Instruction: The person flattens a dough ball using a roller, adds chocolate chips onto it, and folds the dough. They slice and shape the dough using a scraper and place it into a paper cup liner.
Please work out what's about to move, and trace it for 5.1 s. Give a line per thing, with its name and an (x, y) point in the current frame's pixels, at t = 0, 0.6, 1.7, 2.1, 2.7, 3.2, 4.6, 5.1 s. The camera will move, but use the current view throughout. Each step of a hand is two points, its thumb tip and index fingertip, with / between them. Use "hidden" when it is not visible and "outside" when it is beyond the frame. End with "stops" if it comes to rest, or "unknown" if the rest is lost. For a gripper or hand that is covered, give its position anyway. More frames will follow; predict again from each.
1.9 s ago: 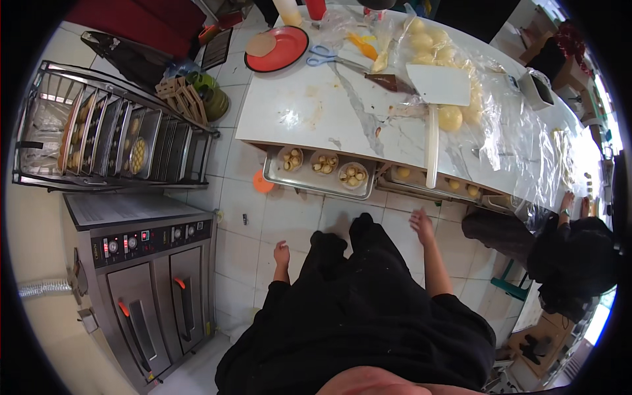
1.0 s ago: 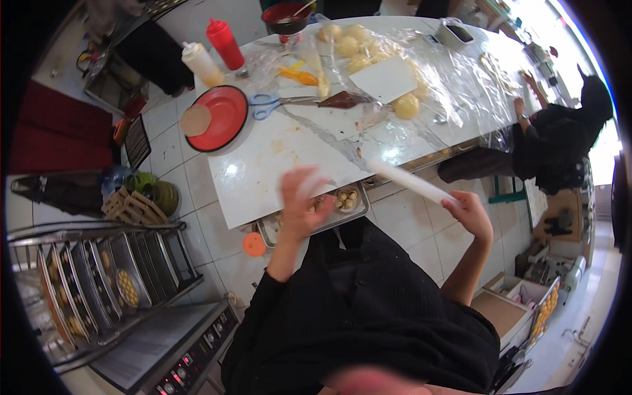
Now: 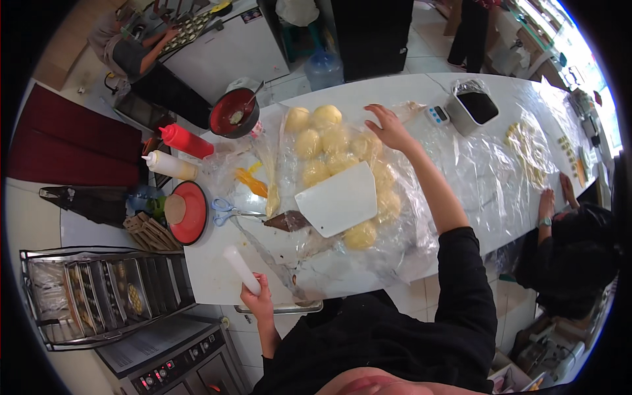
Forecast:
white rolling pin: (246, 274) (246, 273) (236, 286) (221, 306) (206, 337) (201, 340) (166, 300) (173, 311)
yellow dough ball: (366, 145) (366, 145) (366, 145) (368, 139) (376, 130) (405, 73) (333, 279) (336, 281)
clear plastic sheet: (365, 173) (371, 172) (352, 164) stops
left hand: (263, 272)/(260, 275) (262, 269)/(260, 271) (253, 279)/(250, 280) (235, 301)/(234, 302) (217, 327)/(217, 327) (210, 331)/(211, 331) (168, 296)/(170, 296) (177, 305)/(179, 304)
right hand: (368, 119)/(369, 105) (393, 126)/(389, 119) (369, 133)/(360, 125) (368, 139)/(365, 129) (375, 125)/(376, 118) (424, 62)/(419, 58) (340, 268)/(364, 255) (359, 208)/(362, 215)

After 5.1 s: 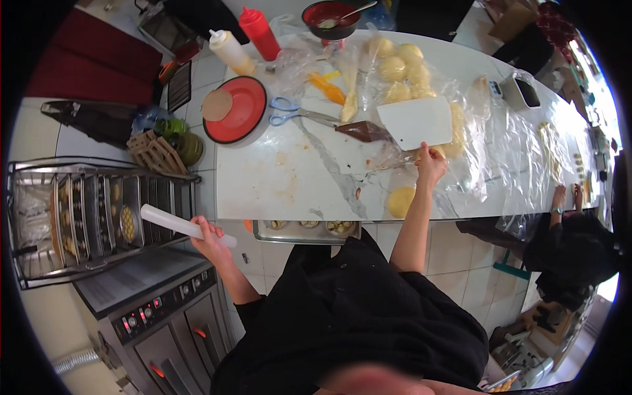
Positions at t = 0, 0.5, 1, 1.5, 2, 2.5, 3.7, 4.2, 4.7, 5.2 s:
white rolling pin: (186, 227) (161, 220) (145, 217) (152, 216) (147, 220) (149, 217) (148, 213) (145, 206) (145, 197) (143, 202)
white dough scraper: (417, 122) (426, 132) (349, 172) (296, 182) (224, 200) (282, 185) (326, 207) (315, 194) (281, 176) (218, 203)
left hand: (199, 215)/(200, 215) (170, 210)/(172, 211) (152, 207)/(155, 209) (158, 208)/(161, 209) (154, 210)/(156, 212) (155, 209)/(157, 211) (154, 203)/(156, 205) (153, 197)/(155, 198) stops
right hand: (423, 139)/(422, 148) (444, 139)/(450, 138) (363, 157)/(384, 144) (311, 175)/(336, 158) (239, 192)/(260, 177) (295, 179)/(323, 161) (335, 195)/(359, 195) (322, 188)/(346, 188) (293, 173)/(316, 166) (228, 203)/(241, 184)

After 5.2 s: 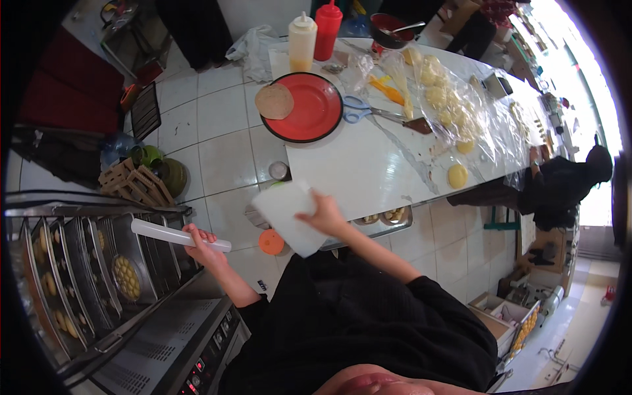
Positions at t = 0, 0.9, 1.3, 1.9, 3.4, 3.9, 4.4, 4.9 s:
white rolling pin: (179, 237) (344, 157) (343, 111) (406, 126) (453, 162) (378, 170) (332, 184) (292, 201)
yellow dough ball: (457, 176) (457, 176) (457, 176) (457, 176) (457, 176) (457, 176) (443, 178) (395, 172)
white dough scraper: (291, 215) (396, 181) (384, 202) (486, 161) (478, 114) (472, 83) (472, 83) hidden
left hand: (189, 221)/(191, 223) (367, 183)/(360, 182) (372, 128)/(366, 129) (418, 154)/(420, 131) (433, 157)/(454, 136) (389, 188)/(385, 167) (351, 196)/(342, 176) (306, 217)/(296, 205)
right hand: (302, 212)/(311, 189) (407, 183)/(405, 165) (394, 202)/(395, 190) (493, 163)/(490, 157) (488, 115)/(477, 110) (471, 91)/(468, 90) (442, 182)/(447, 165) (405, 184)/(402, 150)

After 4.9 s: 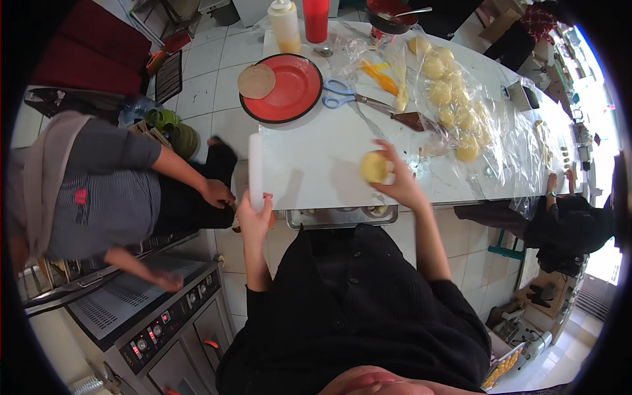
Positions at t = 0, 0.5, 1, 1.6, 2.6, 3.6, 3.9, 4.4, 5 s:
white rolling pin: (257, 178) (336, 166) (342, 144) (343, 157) (293, 194) (261, 185) (301, 167) (342, 149) (339, 135)
yellow dough ball: (374, 167) (342, 167) stops
left hand: (267, 196)/(261, 182) (314, 180)/(321, 155) (326, 129)/(320, 105) (324, 140)/(321, 138) (277, 213)/(268, 205) (257, 201)/(243, 196) (286, 187)/(276, 175) (324, 134)/(314, 111) (324, 128)/(319, 115)
right hand: (378, 182)/(379, 143) (355, 178)/(357, 146) (358, 127)/(366, 111) (354, 139)/(363, 144) (343, 154)/(341, 139) (348, 199)/(342, 173) (346, 195)/(349, 158) (357, 128)/(367, 106) (350, 120)/(358, 128)

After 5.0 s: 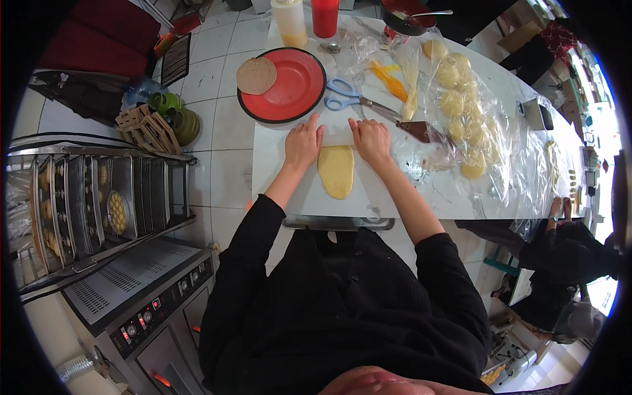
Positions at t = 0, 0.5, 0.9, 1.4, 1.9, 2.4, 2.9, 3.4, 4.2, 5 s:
white rolling pin: (337, 140) (336, 163) (338, 202) (430, 156) (493, 202) (482, 191) stops
left hand: (322, 131)/(317, 117) (317, 128)/(313, 112) (318, 209)/(320, 192) (341, 151)/(332, 128) (351, 152)/(343, 127) (325, 162)/(304, 138) (330, 173)/(315, 152) (241, 237)/(235, 225) (239, 260)/(239, 258) (241, 229)/(240, 228)
right hand: (350, 124)/(358, 132) (351, 130)/(360, 116) (357, 210)/(356, 188) (429, 188)/(435, 183) (479, 200)/(479, 204) (453, 186)/(471, 182) (342, 198)/(353, 167) (334, 157)/(347, 131) (364, 149)/(370, 131) (329, 178)/(358, 155)

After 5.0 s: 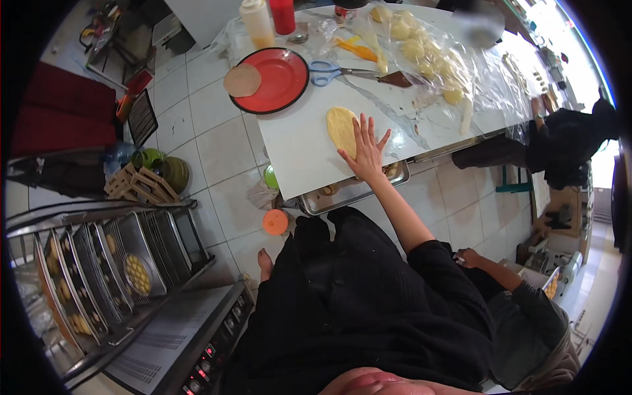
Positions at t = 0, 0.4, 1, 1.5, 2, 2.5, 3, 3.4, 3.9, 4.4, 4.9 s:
container of chocolate chips: (483, 34) (483, 34) (483, 34) (483, 34) (477, 36) (439, 40) (332, 122) (313, 134) (306, 136) (293, 147) (271, 187)
pinch of chocolate chips: hidden hidden hidden hidden hidden hidden hidden hidden hidden (301, 149) (345, 144)
left hand: (266, 245)/(264, 246) (266, 236)/(265, 238) (259, 216)/(258, 219) (270, 224)/(267, 229) (265, 236)/(264, 237) (421, 95)/(386, 79) (338, 154)/(329, 136) (323, 164)/(292, 161) (311, 164)/(300, 152) (302, 173)/(295, 159) (290, 207)/(280, 196)
right hand: (337, 147)/(354, 117) (345, 142)/(361, 117) (418, 189)/(424, 191) (499, 96)/(500, 96) (481, 42)/(483, 47) (462, 58)/(464, 54) (371, 104)/(370, 80) (310, 158)/(291, 152) (313, 153)/(306, 153) (307, 147)/(299, 147) (346, 143)/(340, 142)

